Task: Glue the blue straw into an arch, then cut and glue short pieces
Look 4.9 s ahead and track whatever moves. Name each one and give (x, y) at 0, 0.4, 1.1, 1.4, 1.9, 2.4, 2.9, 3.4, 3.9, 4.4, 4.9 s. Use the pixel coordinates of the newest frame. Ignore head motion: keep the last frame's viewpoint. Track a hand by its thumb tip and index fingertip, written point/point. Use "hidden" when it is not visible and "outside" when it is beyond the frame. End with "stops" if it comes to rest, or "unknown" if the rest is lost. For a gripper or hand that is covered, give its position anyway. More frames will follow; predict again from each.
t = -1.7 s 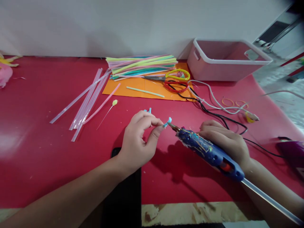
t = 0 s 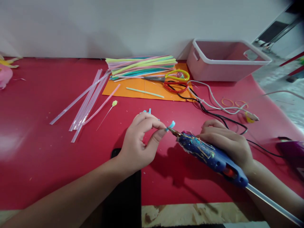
blue hot glue gun: (214, 157) (219, 156) (208, 133) (206, 135) (205, 135) (205, 136) (206, 134) (208, 134) (208, 134) (212, 128) (191, 134)
curved blue straw piece: (171, 126) (173, 130) (179, 138) (179, 138) (179, 138) (179, 141) (177, 138) (178, 137) (178, 137) (180, 141) (184, 141)
left hand: (163, 129)/(165, 132) (163, 130)/(168, 135) (163, 132)/(169, 137) (162, 132)/(168, 135) (162, 133)/(166, 137) (162, 133)/(167, 137) (167, 141)/(165, 146) (166, 140)/(168, 141) (165, 139)/(168, 141) (166, 139)/(172, 143) (170, 141)/(176, 142)
right hand: (202, 151)/(196, 145) (203, 148)/(199, 143) (216, 163)/(199, 154) (215, 165)/(199, 157) (215, 166)/(198, 159) (222, 167)/(203, 161) (219, 164)/(202, 160) (219, 164)/(204, 160) (222, 163)/(207, 159) (221, 154)/(208, 152) (206, 137)/(193, 128)

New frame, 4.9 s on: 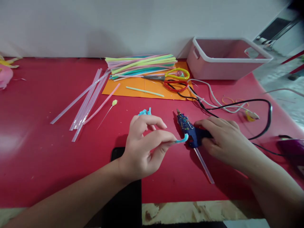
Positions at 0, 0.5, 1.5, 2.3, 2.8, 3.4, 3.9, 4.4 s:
curved blue straw piece: (183, 139) (189, 154) (192, 167) (195, 168) (187, 157) (196, 161) stops
left hand: (170, 140)/(175, 141) (169, 144)/(179, 150) (173, 152)/(183, 164) (175, 156)/(184, 167) (190, 163)/(186, 155) (188, 161)/(184, 160) (185, 161)/(186, 164) (187, 162)/(187, 163)
right hand: (206, 136)/(193, 127) (186, 161)/(185, 153) (196, 166)/(197, 169) (201, 164)/(199, 167) (190, 154)/(193, 160) (200, 155)/(197, 162) (203, 160)/(202, 162) (197, 152)/(198, 160)

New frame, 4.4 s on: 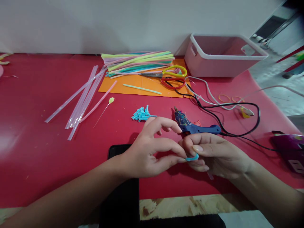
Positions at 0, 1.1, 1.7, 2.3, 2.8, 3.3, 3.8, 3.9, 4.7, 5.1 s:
blue hot glue gun: (190, 127) (190, 127) (190, 127) (199, 126) (204, 147) (204, 147) (205, 147) (205, 147) (208, 131) (210, 122)
curved blue straw piece: (193, 158) (192, 155) (172, 124) (168, 119) (169, 121) (171, 122) (170, 122) (170, 122) (171, 122) (176, 130)
left hand: (183, 158)/(183, 159) (181, 157)/(183, 156) (164, 130)/(166, 131) (167, 126)/(164, 129) (168, 128)/(166, 129) (167, 130)/(166, 131) (168, 130)/(166, 132) (167, 130)/(165, 132) (166, 128)/(165, 129) (166, 132)/(169, 132)
right hand: (193, 149)/(194, 156) (194, 144)/(192, 153) (210, 127)/(201, 116) (201, 134)/(197, 120) (197, 139)/(195, 136) (197, 140)/(195, 136) stops

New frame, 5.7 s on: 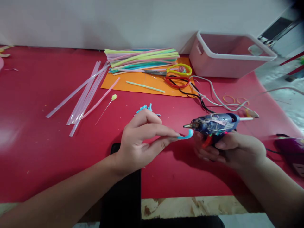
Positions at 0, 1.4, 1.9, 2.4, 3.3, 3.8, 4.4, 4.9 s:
blue hot glue gun: (216, 125) (214, 130) (213, 131) (214, 129) (195, 126) stops
curved blue straw piece: (187, 136) (188, 135) (190, 138) (189, 136) (157, 101) (158, 100) (131, 88) (130, 101)
left hand: (176, 139)/(179, 137) (179, 140)/(178, 137) (178, 141)/(179, 138) (179, 140)/(179, 138) (154, 111)/(154, 108) (153, 110)/(152, 108) (132, 95)/(129, 97) (126, 105)/(128, 108)
right hand: (218, 147)/(202, 143) (215, 151)/(215, 156) (218, 153)/(203, 151) (220, 151)/(204, 149) (234, 143)/(216, 133) unknown

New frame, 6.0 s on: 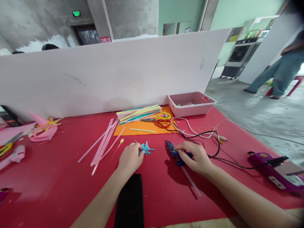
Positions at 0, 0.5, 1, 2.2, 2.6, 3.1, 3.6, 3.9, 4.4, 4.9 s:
black smartphone: (130, 200) (130, 200) (133, 196) (129, 187) (132, 187) (129, 183) stops
left hand: (142, 151)/(141, 152) (142, 159)/(136, 150) (138, 207)/(121, 185) (121, 173)/(132, 171) (121, 175)/(126, 170) (121, 167)/(125, 161) (133, 150)/(134, 152) (140, 153)/(141, 152) (139, 149)/(143, 150) (147, 147)/(149, 146)

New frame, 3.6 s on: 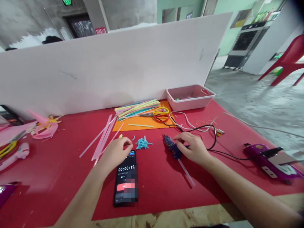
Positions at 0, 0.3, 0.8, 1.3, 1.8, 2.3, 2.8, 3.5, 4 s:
short blue straw piece: hidden hidden hidden (143, 140) (153, 147) (165, 155) (166, 151) (161, 168) (163, 159)
left hand: (131, 145)/(132, 147) (138, 148)/(139, 147) (137, 145)/(141, 145) (144, 142)/(146, 141) (164, 165)/(163, 155) (125, 173)/(127, 171) (113, 195)/(117, 190) (161, 170)/(160, 169) (160, 161)/(158, 166)
right hand: (178, 141)/(173, 141) (178, 142)/(173, 141) (178, 142)/(173, 142) (179, 141)/(174, 140) (165, 163)/(165, 163) (170, 155)/(170, 157) (171, 152)/(171, 154) (167, 165)/(165, 167) (167, 159)/(167, 160)

